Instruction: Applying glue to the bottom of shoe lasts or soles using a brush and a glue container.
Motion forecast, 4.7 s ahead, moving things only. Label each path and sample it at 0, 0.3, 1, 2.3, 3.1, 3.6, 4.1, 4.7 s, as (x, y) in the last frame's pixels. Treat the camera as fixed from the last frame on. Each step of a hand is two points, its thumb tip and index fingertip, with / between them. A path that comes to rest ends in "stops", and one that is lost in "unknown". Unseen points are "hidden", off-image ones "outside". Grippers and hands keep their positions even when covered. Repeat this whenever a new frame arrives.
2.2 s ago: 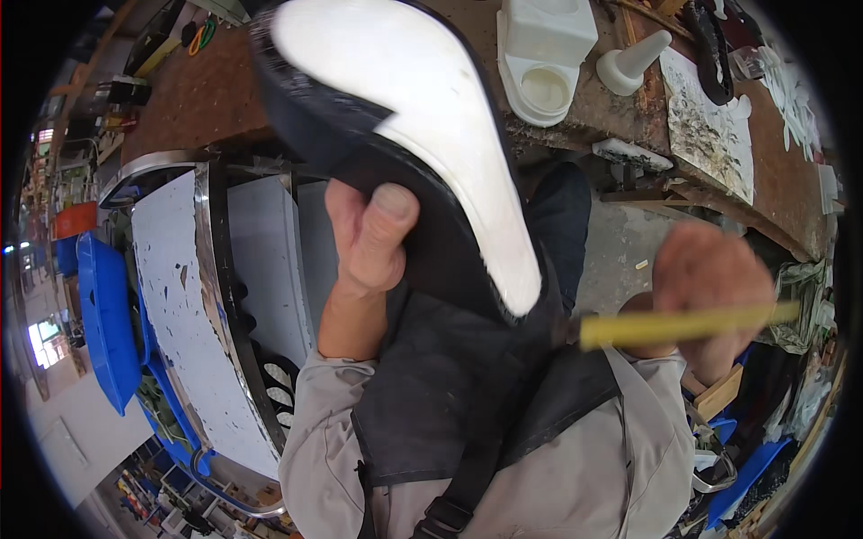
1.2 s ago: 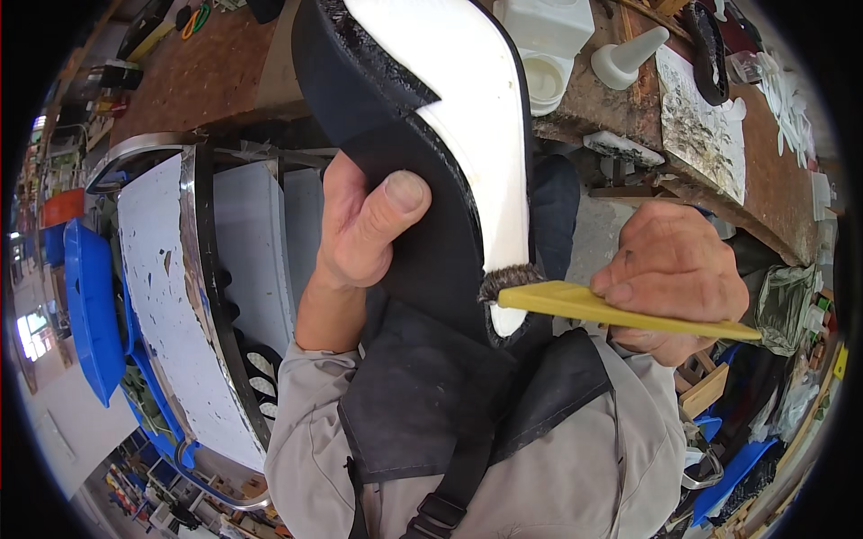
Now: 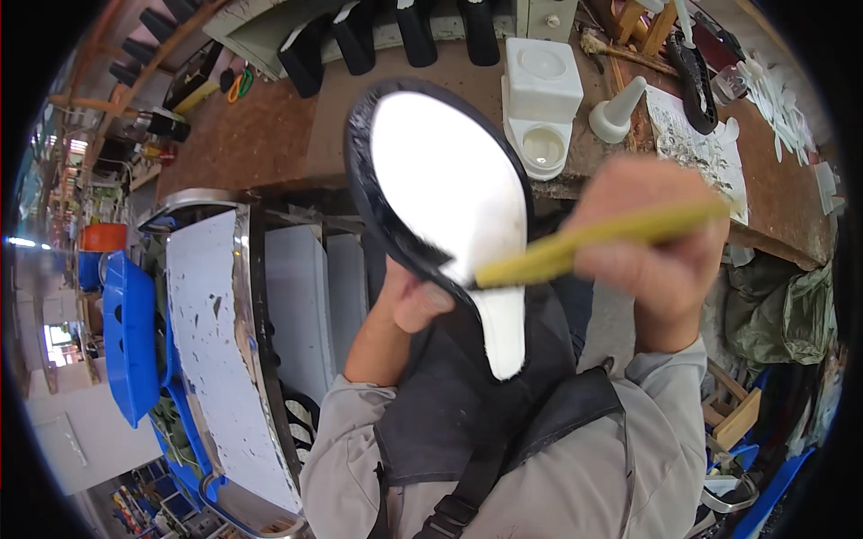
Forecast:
yellow glue brush: (593, 243) (576, 223) (498, 224) (559, 56) (501, 189) (413, 220) (442, 209) (553, 178)
black and white wedge sole: (452, 222) (450, 216) (414, 162) hidden hidden hidden hidden hidden
black and white wedge sole: hidden hidden hidden hidden hidden hidden (311, 304) (349, 114)
black and white wedge sole: hidden hidden hidden hidden hidden hidden (296, 317) (315, 100)
left hand: (428, 289)/(446, 206) (449, 285)/(445, 189) (443, 199)/(414, 172) outside (270, 352)/(266, 346) unknown
right hand: (575, 281)/(569, 238) (566, 241)/(551, 198) (469, 216)/(473, 225) (576, 30)/(566, 33) (503, 185)/(496, 171) (408, 219)/(409, 205) (442, 206)/(438, 193) (554, 175)/(548, 162)

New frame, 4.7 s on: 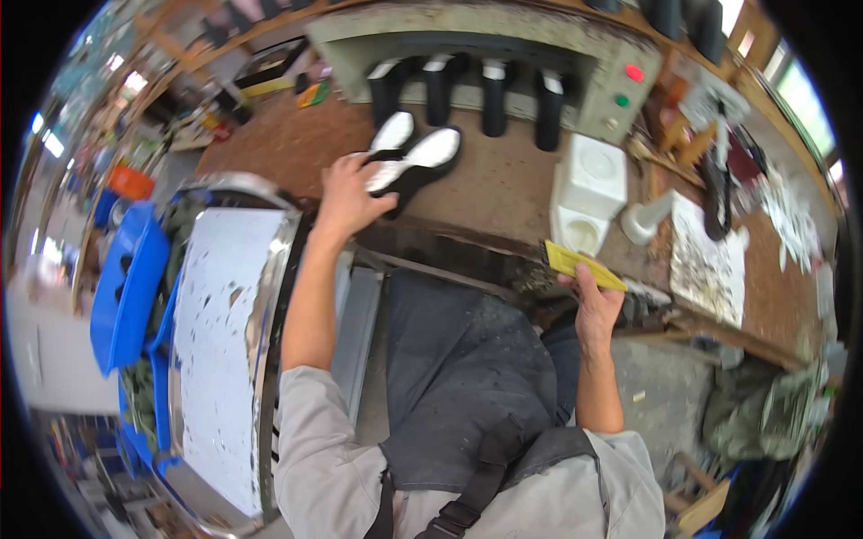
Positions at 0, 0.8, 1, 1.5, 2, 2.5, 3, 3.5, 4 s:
yellow glue brush: (581, 267) (608, 250) (600, 252) (604, 251) (603, 254) (609, 303) (584, 361) (563, 390) (542, 418)
black and white wedge sole: (419, 164) (431, 220) (465, 292) (493, 297) (504, 321) (497, 339) (500, 324) (501, 331) (496, 346)
black and white wedge sole: (388, 140) (368, 157) stops
left hand: (385, 200)/(370, 170) (461, 245)/(435, 200) (491, 295)/(482, 264) (498, 296)/(476, 257) (495, 317)/(471, 283) (476, 337)/(460, 290) (487, 316)/(465, 281) (496, 314)/(472, 287) (492, 325)/(483, 281)
right hand: (583, 264)/(579, 252) (604, 247)/(603, 242) (594, 250)/(595, 244) (598, 248)/(595, 248) (606, 250)/(604, 240) (603, 305)/(606, 288) (575, 363)/(581, 345) (553, 397)/(560, 374) (530, 422)/(537, 400)

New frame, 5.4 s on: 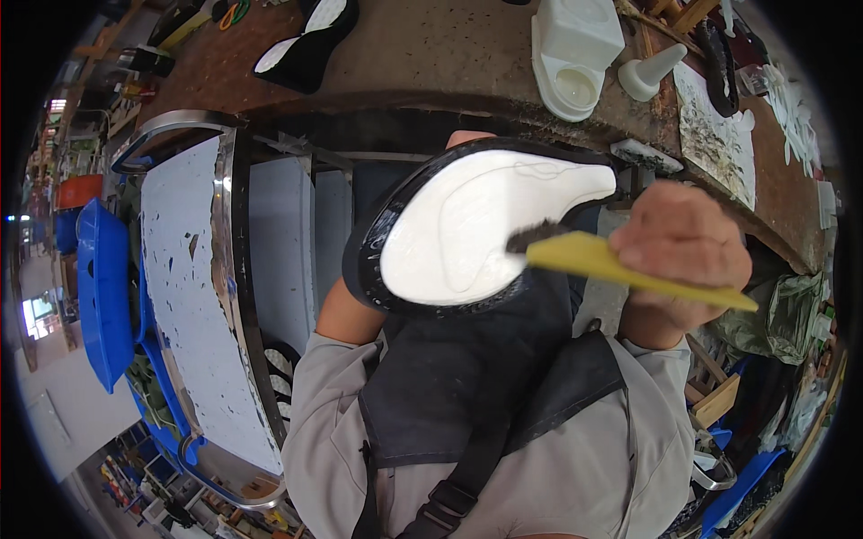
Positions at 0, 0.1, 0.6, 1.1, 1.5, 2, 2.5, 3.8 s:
yellow glue brush: (627, 268) (651, 338) (663, 175) (642, 114) (643, 192) (626, 267) (609, 301) (679, 315)
black and white wedge sole: (472, 226) (467, 224) (442, 168) (461, 177) (485, 161) (474, 137) (457, 110) (458, 137)
left hand: (532, 249)/(563, 159) (500, 251)/(521, 152) (423, 220)/(469, 138) (449, 237)/(476, 144) (505, 249)/(505, 176) (498, 215)/(488, 144) (493, 176)/(454, 75) (438, 155)/(455, 99)
right hand: (643, 338)/(641, 312) (647, 313)/(645, 280) (689, 165)/(669, 138) (667, 107)/(636, 76) (643, 200)/(643, 169) (591, 312)/(621, 278) (620, 322)/(626, 294) (667, 327)/(673, 308)

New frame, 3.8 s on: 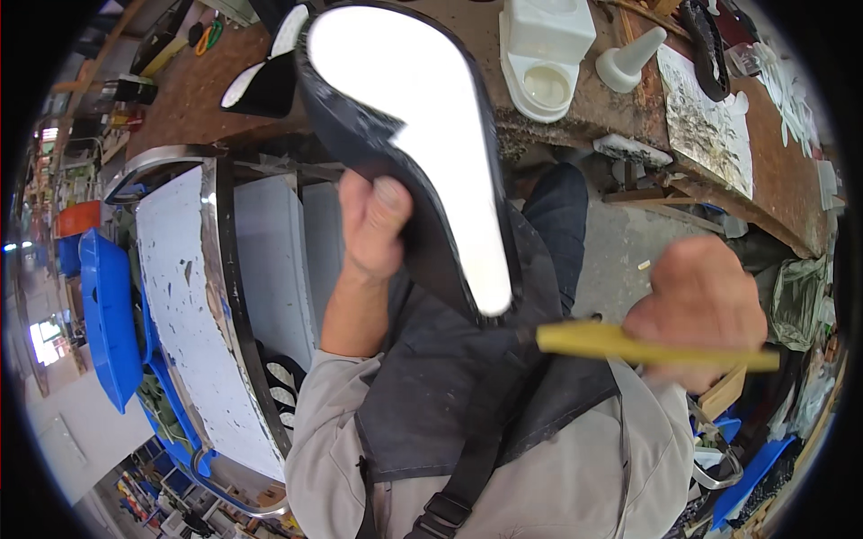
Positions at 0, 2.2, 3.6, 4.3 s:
yellow glue brush: (645, 348) (548, 156) (542, 9) (619, 32)
black and white wedge sole: (411, 159) (184, 21) hidden hidden
black and white wedge sole: (267, 70) (267, 70) (267, 70) (362, 122)
left hand: (382, 186)/(412, 115) (213, 92)/(186, 67) (256, 4)/(241, 24) (409, 141)/(377, 113)
right hand: (631, 359)/(636, 341) (524, 135)/(512, 128) outside/(519, 8) (614, 29)/(607, 30)

